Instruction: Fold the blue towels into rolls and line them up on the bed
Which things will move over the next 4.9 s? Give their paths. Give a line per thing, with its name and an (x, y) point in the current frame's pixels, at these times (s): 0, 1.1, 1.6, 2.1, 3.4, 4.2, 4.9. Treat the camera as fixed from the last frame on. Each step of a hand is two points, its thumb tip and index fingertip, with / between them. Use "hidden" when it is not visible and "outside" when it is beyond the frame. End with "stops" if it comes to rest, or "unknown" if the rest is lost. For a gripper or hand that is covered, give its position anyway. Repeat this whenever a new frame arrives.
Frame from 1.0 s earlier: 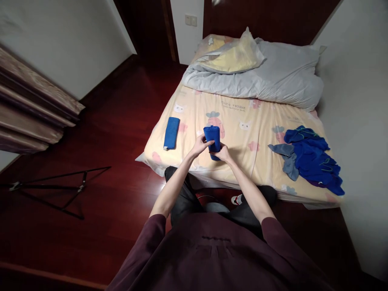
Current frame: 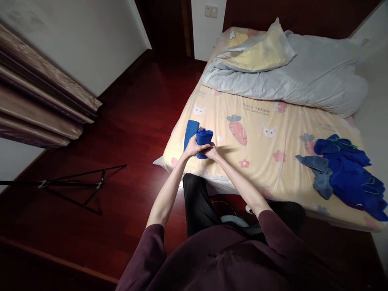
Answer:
blue towel with white tag: hidden hidden hidden (338, 175) (254, 188) (258, 198) (262, 201)
left hand: (210, 146)/(204, 139) (223, 208)/(224, 210) (217, 206)/(216, 205) (227, 220)/(226, 221) (230, 209)/(236, 202) (244, 220)/(244, 218) (258, 229)/(256, 230)
right hand: (197, 150)/(199, 145) (248, 188)/(246, 186) unknown

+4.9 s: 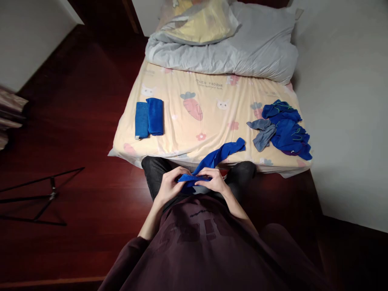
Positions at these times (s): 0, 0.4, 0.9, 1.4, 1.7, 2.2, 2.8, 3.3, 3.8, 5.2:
blue towel with white tag: (209, 161) (156, 176) (182, 146) (201, 121) (211, 133) (208, 104) (210, 131) stops
gray cloth: (263, 133) (263, 133) (263, 133) (263, 133) (263, 133) (263, 133) (263, 133) (263, 133) (263, 133) (271, 129)
left hand: (188, 175)/(189, 178) (97, 161)/(85, 166) (92, 99)/(84, 100) (106, 91)/(103, 93) (133, 94)/(131, 99) (141, 85)/(138, 86) (160, 145)/(162, 143) (173, 162)/(169, 158) (177, 164)/(175, 164) (174, 146)/(178, 142)
right hand: (195, 182)/(194, 179) (222, 180)/(217, 179) (265, 151)/(263, 150) (292, 132)/(296, 131) (284, 130)/(289, 127) (281, 112)/(281, 109) (252, 153)/(251, 151) unknown

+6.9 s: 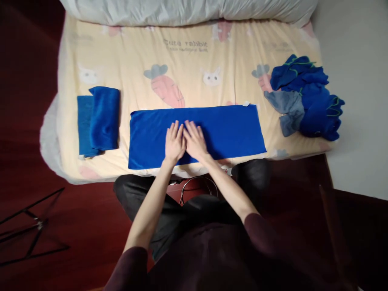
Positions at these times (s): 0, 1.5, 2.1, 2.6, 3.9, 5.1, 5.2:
left hand: (180, 138)/(180, 126) (240, 143)/(239, 134) (162, 123)/(153, 113) (159, 135)/(153, 124) (153, 140)/(146, 129) unknown
right hand: (191, 137)/(186, 125) (250, 135)/(253, 124) (250, 134)/(255, 125) (249, 135)/(255, 125) (241, 124)/(242, 114) (262, 167)/(260, 161) (261, 166)/(260, 160)

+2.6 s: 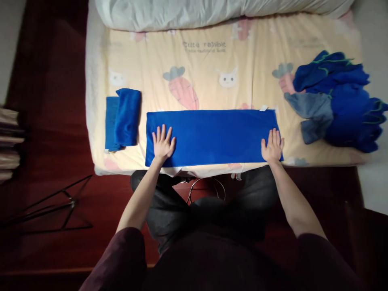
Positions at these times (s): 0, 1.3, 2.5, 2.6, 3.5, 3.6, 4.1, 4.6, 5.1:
left hand: (173, 135)/(168, 124) (167, 140)/(161, 129) unknown
right hand: (264, 140)/(271, 131) (255, 129)/(257, 118) (276, 176)/(274, 169) (275, 175)/(274, 169) (272, 172)/(273, 164) (266, 171)/(263, 163) (217, 121)/(212, 114) (208, 109)/(211, 111) (207, 104)/(209, 104)

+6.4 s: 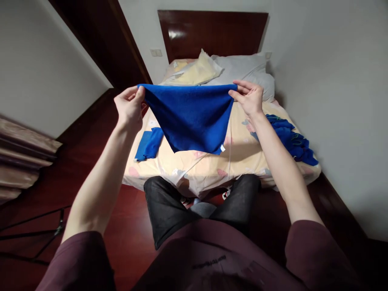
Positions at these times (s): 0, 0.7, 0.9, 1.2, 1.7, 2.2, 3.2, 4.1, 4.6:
blue towel with white tag: (193, 116) (202, 138) (210, 151) (207, 151) (197, 132) (201, 154) (202, 156) (203, 160) (203, 159)
left hand: (140, 84)/(145, 89) (157, 115)/(153, 119) (167, 134)/(162, 136) (175, 125)/(170, 128) (171, 138)/(168, 140) (183, 171)/(180, 174) (185, 159)/(181, 162) unknown
right hand: (227, 90)/(230, 83) (243, 130)/(248, 123) (247, 138)/(252, 133) (233, 126)/(237, 125) (226, 139)/(230, 140) (220, 169)/(225, 171) (216, 158)/(223, 160) (217, 136)/(219, 139) (214, 137)/(218, 138)

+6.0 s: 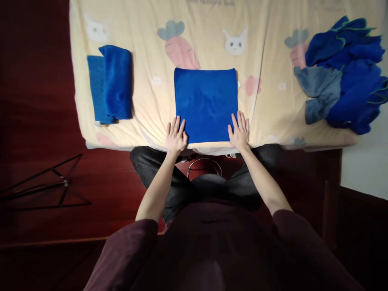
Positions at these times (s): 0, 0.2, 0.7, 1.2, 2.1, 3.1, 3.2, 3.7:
blue towel with white tag: (206, 105) (206, 105) (206, 105) (206, 105) (207, 112) stops
left hand: (188, 132)/(185, 120) (190, 131)/(184, 118) (184, 158)/(179, 148) (184, 152)/(181, 140) (180, 147)/(179, 147) (182, 149)/(180, 145) (181, 149)/(179, 146) (179, 146)/(179, 143)
right hand: (229, 125)/(232, 113) (229, 125)/(232, 112) (238, 150)/(241, 139) (235, 145)/(235, 136) (235, 146)/(235, 147) (233, 148)/(233, 146) (234, 148)/(234, 147) (236, 147)/(233, 144)

